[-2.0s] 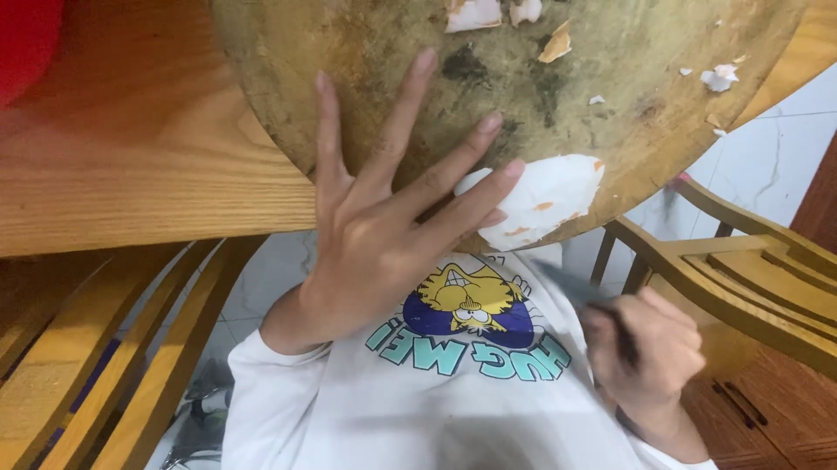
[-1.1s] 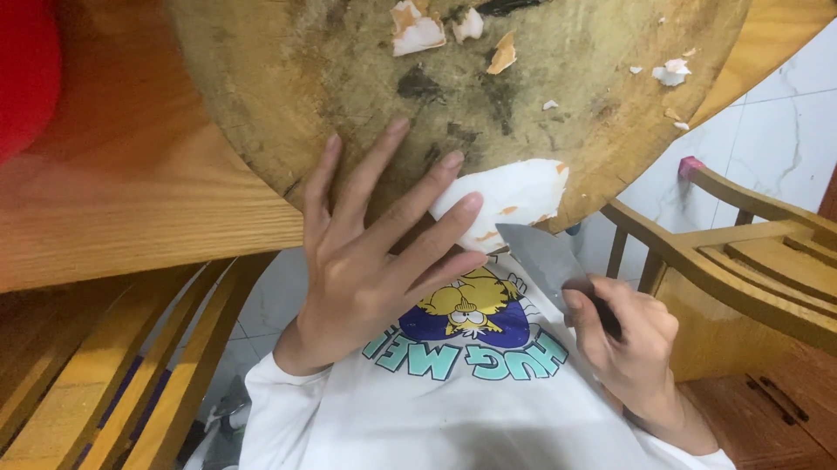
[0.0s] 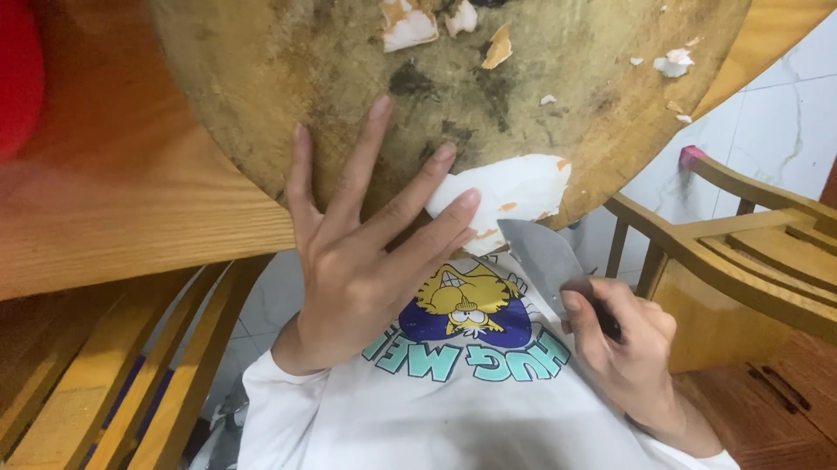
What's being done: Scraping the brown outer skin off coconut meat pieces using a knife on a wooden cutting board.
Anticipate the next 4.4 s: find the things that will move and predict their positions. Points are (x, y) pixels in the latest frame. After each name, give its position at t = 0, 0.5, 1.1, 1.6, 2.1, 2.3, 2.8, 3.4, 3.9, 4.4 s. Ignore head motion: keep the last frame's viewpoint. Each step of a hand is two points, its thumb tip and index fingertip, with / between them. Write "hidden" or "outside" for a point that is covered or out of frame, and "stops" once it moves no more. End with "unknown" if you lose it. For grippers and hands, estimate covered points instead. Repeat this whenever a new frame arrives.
kitchen knife with black handle: (557, 270) (554, 272) (552, 271) (551, 271) (546, 272) (548, 277) (537, 290) (586, 264) (579, 261) (575, 257)
large white coconut meat piece: (501, 198) (502, 198) (502, 197) (502, 195) (501, 195) (500, 197) (499, 198) (512, 197) (517, 192) (516, 189)
left hand: (484, 220)/(479, 199) (484, 218)/(480, 197) (486, 220)/(481, 196) (488, 219)/(482, 196) (486, 215)/(481, 195) (484, 210)/(479, 194) (478, 221)/(473, 193) (529, 252)/(513, 203) stops
right hand: (570, 301)/(575, 296) (569, 299)/(575, 296) (564, 299)/(570, 294) (564, 300)/(570, 297) (560, 298)/(562, 298) (559, 302)/(564, 300) (552, 310)/(550, 306) (598, 292)/(599, 295) stops

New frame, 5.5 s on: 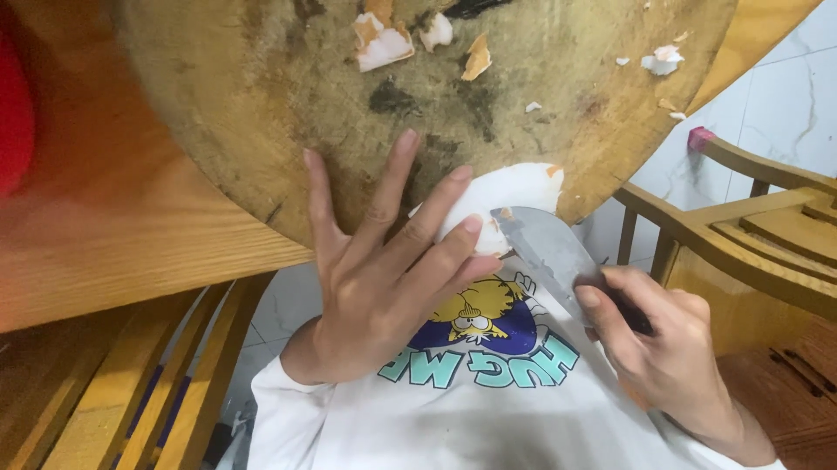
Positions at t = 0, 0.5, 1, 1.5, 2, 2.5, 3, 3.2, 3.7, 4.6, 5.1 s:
kitchen knife with black handle: (565, 260) (568, 258) (599, 270) (582, 267) (598, 274) (644, 227) (636, 223) (640, 250) (650, 242) (598, 231) (585, 239)
large white coconut meat piece: (493, 204) (494, 214) (501, 246) (488, 296) (517, 329) (510, 267) (445, 256) (442, 238) (426, 224) (481, 214) (485, 215)
left hand: (511, 263)/(478, 224) (507, 251)/(459, 184) (512, 277)/(480, 229) (518, 310)/(506, 324) (486, 313)/(497, 303) (538, 316)/(505, 260) (383, 276)/(508, 249) (350, 253)/(519, 294) (449, 254)/(444, 229) (466, 243)/(499, 245) (478, 243)/(506, 246)
right hand: (587, 294)/(589, 296) (593, 290)/(597, 280) (618, 305)/(619, 305) (600, 299)/(596, 308) (606, 312)/(602, 296) (644, 270)/(646, 252) (654, 262)/(650, 247) (682, 246)/(665, 252) (677, 244)/(704, 243) (620, 221)/(658, 229) (614, 228)/(637, 250)

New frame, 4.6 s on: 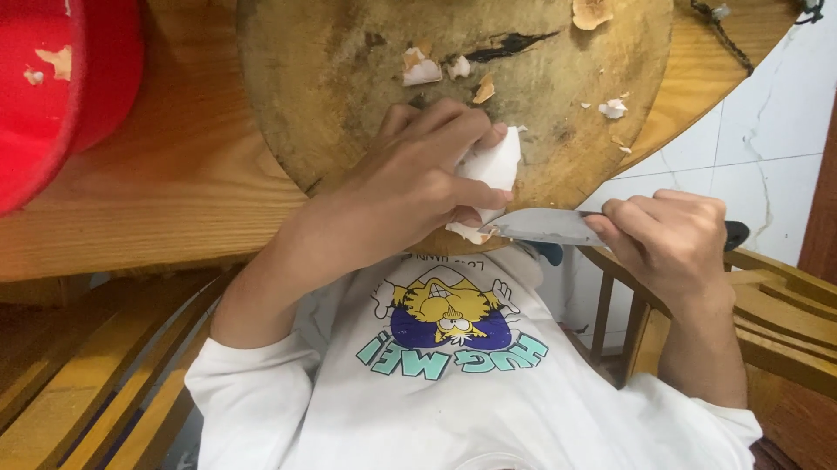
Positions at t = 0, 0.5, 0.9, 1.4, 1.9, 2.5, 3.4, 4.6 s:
kitchen knife with black handle: (575, 228) (565, 234) (559, 236) (558, 240) (544, 252) (596, 249) (560, 238) (650, 203)
left hand: (472, 208)/(498, 210) (481, 211)/(503, 210) (479, 216)/(503, 211) (478, 214)/(505, 206) (486, 212)/(504, 212) (504, 250)/(484, 240) (452, 276)/(447, 281) (58, 225)/(52, 234)
right hand: (592, 217)/(623, 231) (587, 221)/(606, 246) (580, 222)/(597, 245) (581, 231)/(599, 258) (562, 250)/(581, 256) (622, 247)/(611, 251) (558, 257)/(572, 237) (686, 203)/(651, 207)

